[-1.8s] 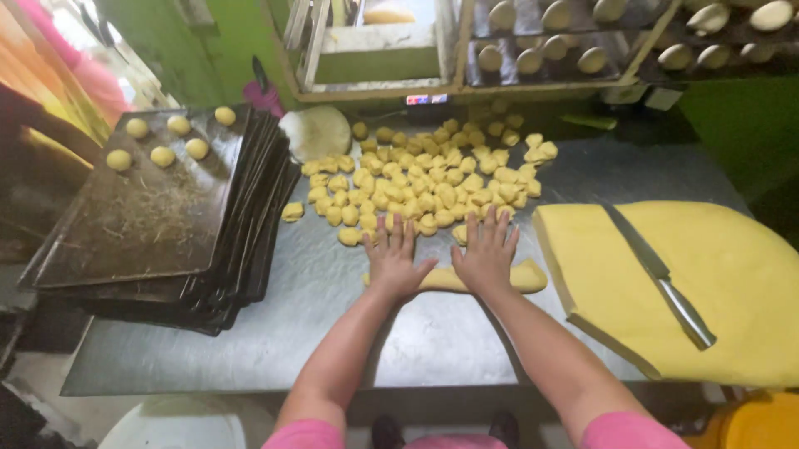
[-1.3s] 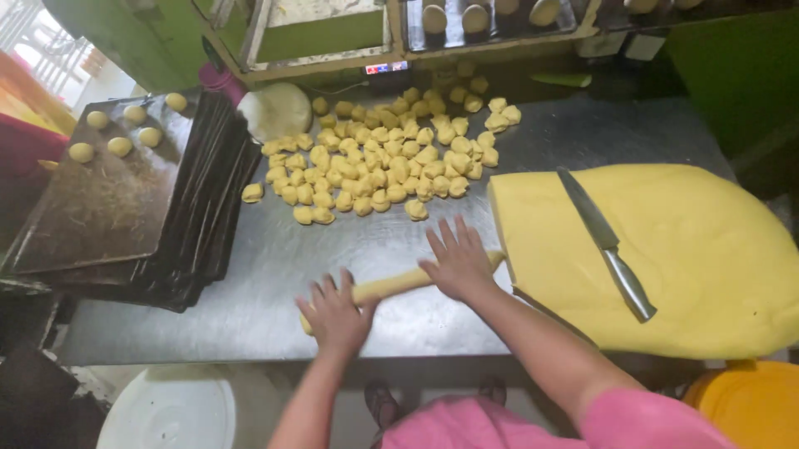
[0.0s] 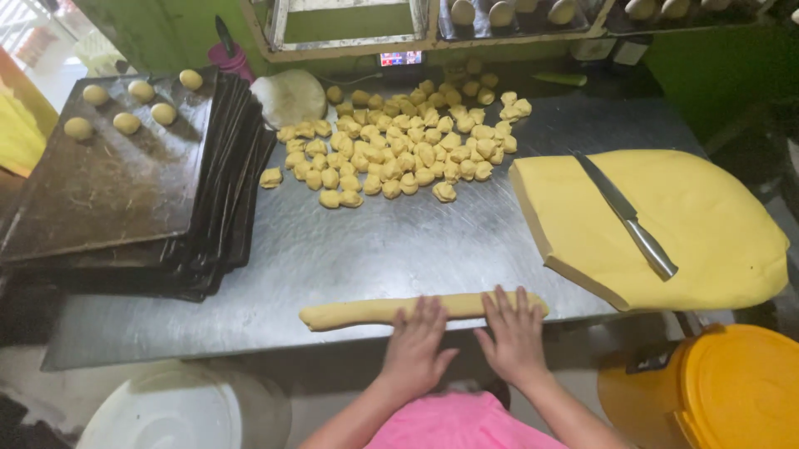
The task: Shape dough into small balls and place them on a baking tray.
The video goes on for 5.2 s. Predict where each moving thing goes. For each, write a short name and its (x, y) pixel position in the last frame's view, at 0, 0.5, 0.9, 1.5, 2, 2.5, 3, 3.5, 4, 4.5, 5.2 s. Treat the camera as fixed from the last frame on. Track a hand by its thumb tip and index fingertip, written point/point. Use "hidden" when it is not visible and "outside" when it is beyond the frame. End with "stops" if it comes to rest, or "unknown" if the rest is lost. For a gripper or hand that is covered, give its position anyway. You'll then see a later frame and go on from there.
long rope of yellow dough: (422, 309) (423, 271) (433, 301) (405, 318) (402, 276) (424, 303) (400, 305) (323, 299) (332, 302) (358, 302) (322, 296)
left hand: (455, 352)/(446, 309) (447, 266)/(405, 245) (409, 312)/(398, 276) (353, 355)/(343, 314) (327, 283)/(301, 283) (333, 293)/(298, 278) (515, 312)/(491, 291) (465, 250)/(460, 258) (469, 260)/(445, 224) (452, 236)/(441, 243) (439, 245)/(434, 240)
right hand: (475, 331)/(484, 296) (464, 262)/(472, 237) (491, 331)/(494, 288) (482, 328)/(492, 295) (475, 286)/(493, 267) (506, 305)/(508, 271) (495, 282)/(488, 270) (447, 230)/(467, 250) (444, 223)/(438, 223) (449, 229)/(462, 259) (429, 210)/(435, 234)

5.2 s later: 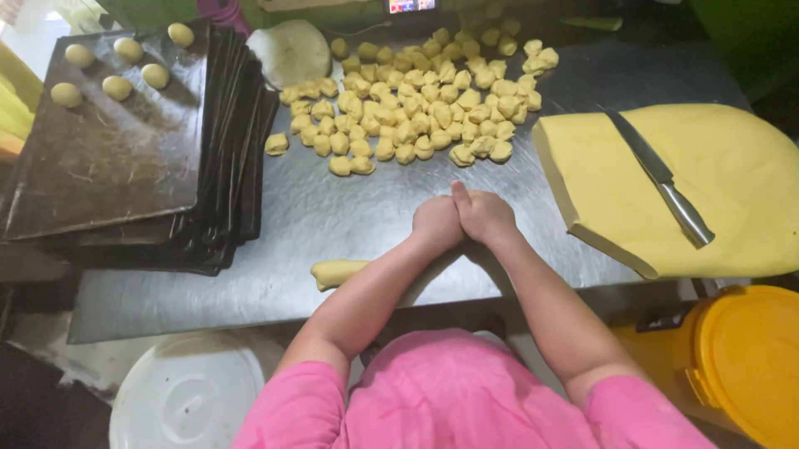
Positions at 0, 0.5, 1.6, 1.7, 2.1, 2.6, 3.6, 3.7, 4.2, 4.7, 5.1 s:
long rope of yellow dough: (342, 273) (363, 271) (353, 269) (354, 271) (353, 274) (376, 266) (374, 250) (383, 250) (417, 252) stops
left hand: (463, 217)/(456, 211) (455, 211)/(430, 170) (456, 228)/(450, 221) (450, 225)/(442, 225) (434, 207)/(410, 207) (442, 216)/(434, 213) (445, 210)/(441, 213) (456, 201)/(448, 208) (503, 205)/(496, 195) (489, 193)/(481, 209) (504, 230)/(482, 194)
right hand: (454, 182)/(458, 206) (449, 200)/(440, 184) (445, 217)/(436, 206) (437, 204)/(440, 202) (460, 214)/(450, 215) (440, 190)/(432, 202) (438, 191)/(439, 198) (443, 186)/(454, 205) (487, 203)/(485, 199) (489, 190)/(489, 206) (500, 202)/(499, 196)

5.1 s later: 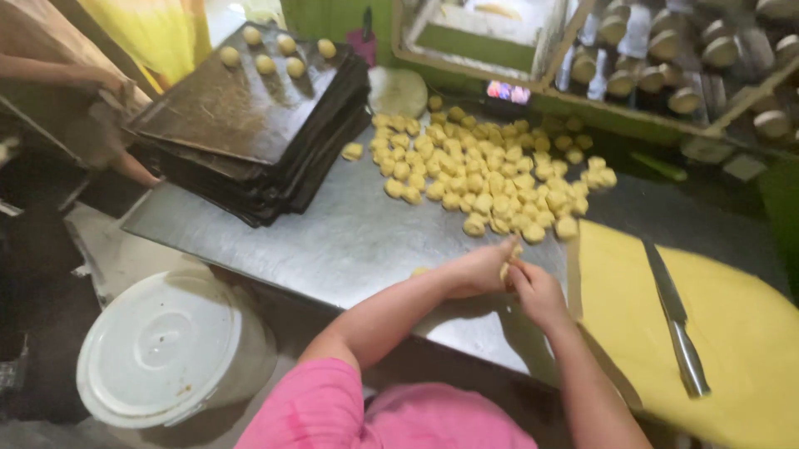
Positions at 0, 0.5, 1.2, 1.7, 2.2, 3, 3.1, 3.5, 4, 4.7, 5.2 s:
long rope of yellow dough: (422, 272) (446, 283) (473, 302) (436, 281) (453, 290) (469, 282) (471, 281) (514, 255) (522, 262) (533, 271) (539, 278)
left hand: (504, 288)/(498, 252) (518, 276)/(507, 276) (533, 269)/(515, 276) (516, 284)/(488, 267) (518, 285)/(504, 287) (513, 281)/(509, 277) (518, 264)/(511, 270) (516, 288)/(507, 252) (512, 276)/(507, 277) (544, 282)/(529, 282) (515, 273)/(502, 265)
right hand: (511, 266)/(512, 262) (518, 263)/(518, 294) (535, 259)/(523, 265) (532, 271)/(525, 261) (510, 256)/(504, 274) (522, 261)/(515, 269) (522, 248)/(518, 268) (530, 267)/(530, 241) (522, 234)/(516, 262) (543, 276)/(529, 260) (546, 327)/(536, 325)

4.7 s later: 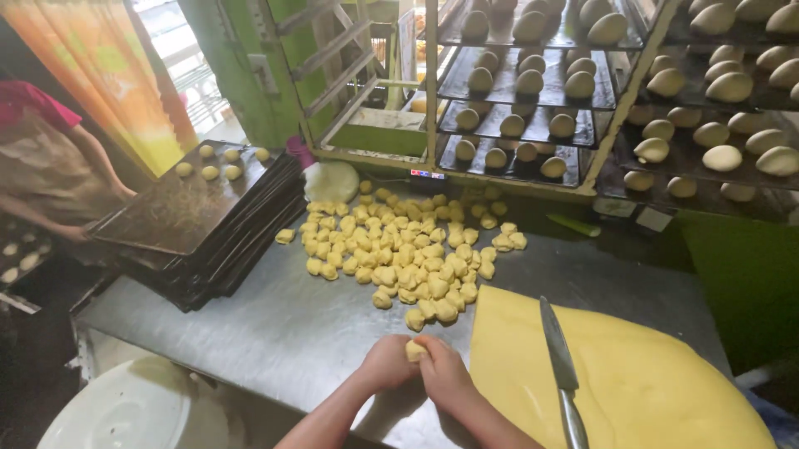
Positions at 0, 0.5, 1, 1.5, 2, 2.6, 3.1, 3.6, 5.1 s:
small scrap of yellow dough: hidden hidden hidden hidden hidden (572, 323) hidden hidden (498, 398)
left hand: (422, 362)/(414, 363) (400, 353)/(395, 345) (421, 381)/(431, 334) (497, 380)/(496, 375) (502, 350)/(493, 364) outside (390, 394)/(386, 410) (477, 377)/(466, 362) (435, 333)/(439, 303)
right hand: (425, 355)/(415, 339) (424, 411)/(415, 410) (425, 361)/(422, 347) (502, 350)/(509, 372) (532, 333)/(538, 365) (523, 332)/(591, 317) (536, 434)/(544, 418) (634, 437)/(625, 427) (530, 435)/(531, 428)

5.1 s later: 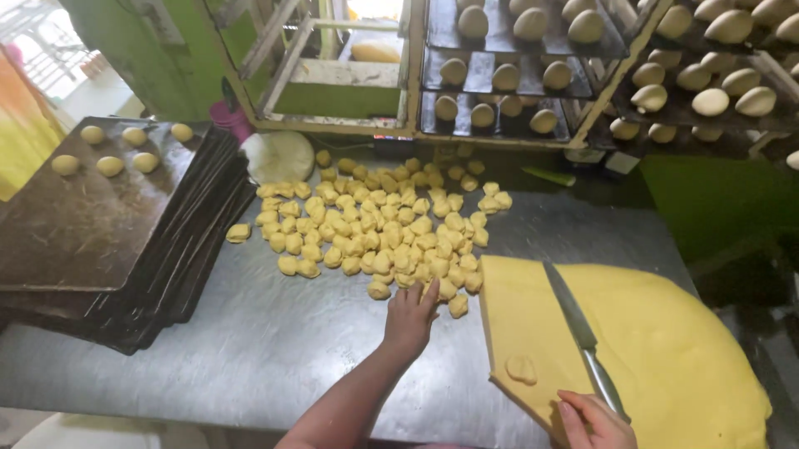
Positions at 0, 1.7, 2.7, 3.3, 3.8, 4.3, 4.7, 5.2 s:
left hand: (435, 312)/(436, 282) (324, 354)/(311, 352) (305, 348)/(294, 363) (293, 335)/(281, 334) (290, 339)/(276, 345) (275, 345)/(260, 348) (249, 358)/(248, 359) (260, 342)/(255, 341)
right hand: (563, 403)/(560, 395) (437, 388)/(437, 388) (435, 391)/(430, 391) (354, 333)/(364, 337) (343, 336)/(360, 343) (336, 343)/(354, 354) (345, 363)/(355, 367) (347, 339)/(356, 343)

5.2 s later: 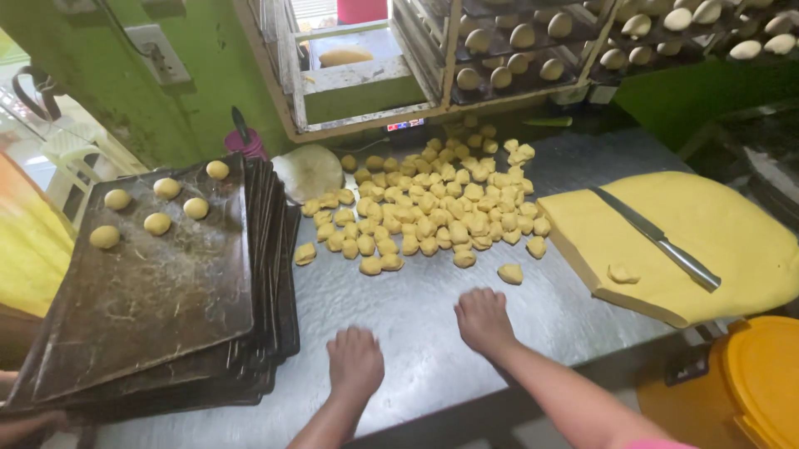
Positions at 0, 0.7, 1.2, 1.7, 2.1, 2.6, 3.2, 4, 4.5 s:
small yellow dough ball: hidden hidden hidden hidden hidden hidden (394, 327) (407, 336) (407, 336)
small yellow dough ball: hidden hidden hidden hidden hidden hidden (434, 304) (412, 321) (412, 321)
left hand: (376, 340)/(368, 343) (375, 368)/(374, 362) (350, 382)/(359, 373) (355, 351)/(356, 350) (359, 331)/(358, 337) (361, 332)/(357, 336) (393, 336)/(394, 319) (411, 319)/(405, 326) (357, 346)/(351, 344)
right hand: (456, 306)/(464, 308) (461, 321)/(468, 329) (459, 322)/(479, 337) (451, 305)/(470, 313) (446, 294)/(465, 304) (436, 295)/(453, 300) (431, 309)/(431, 296) (507, 309)/(509, 318) (468, 299)/(479, 299)

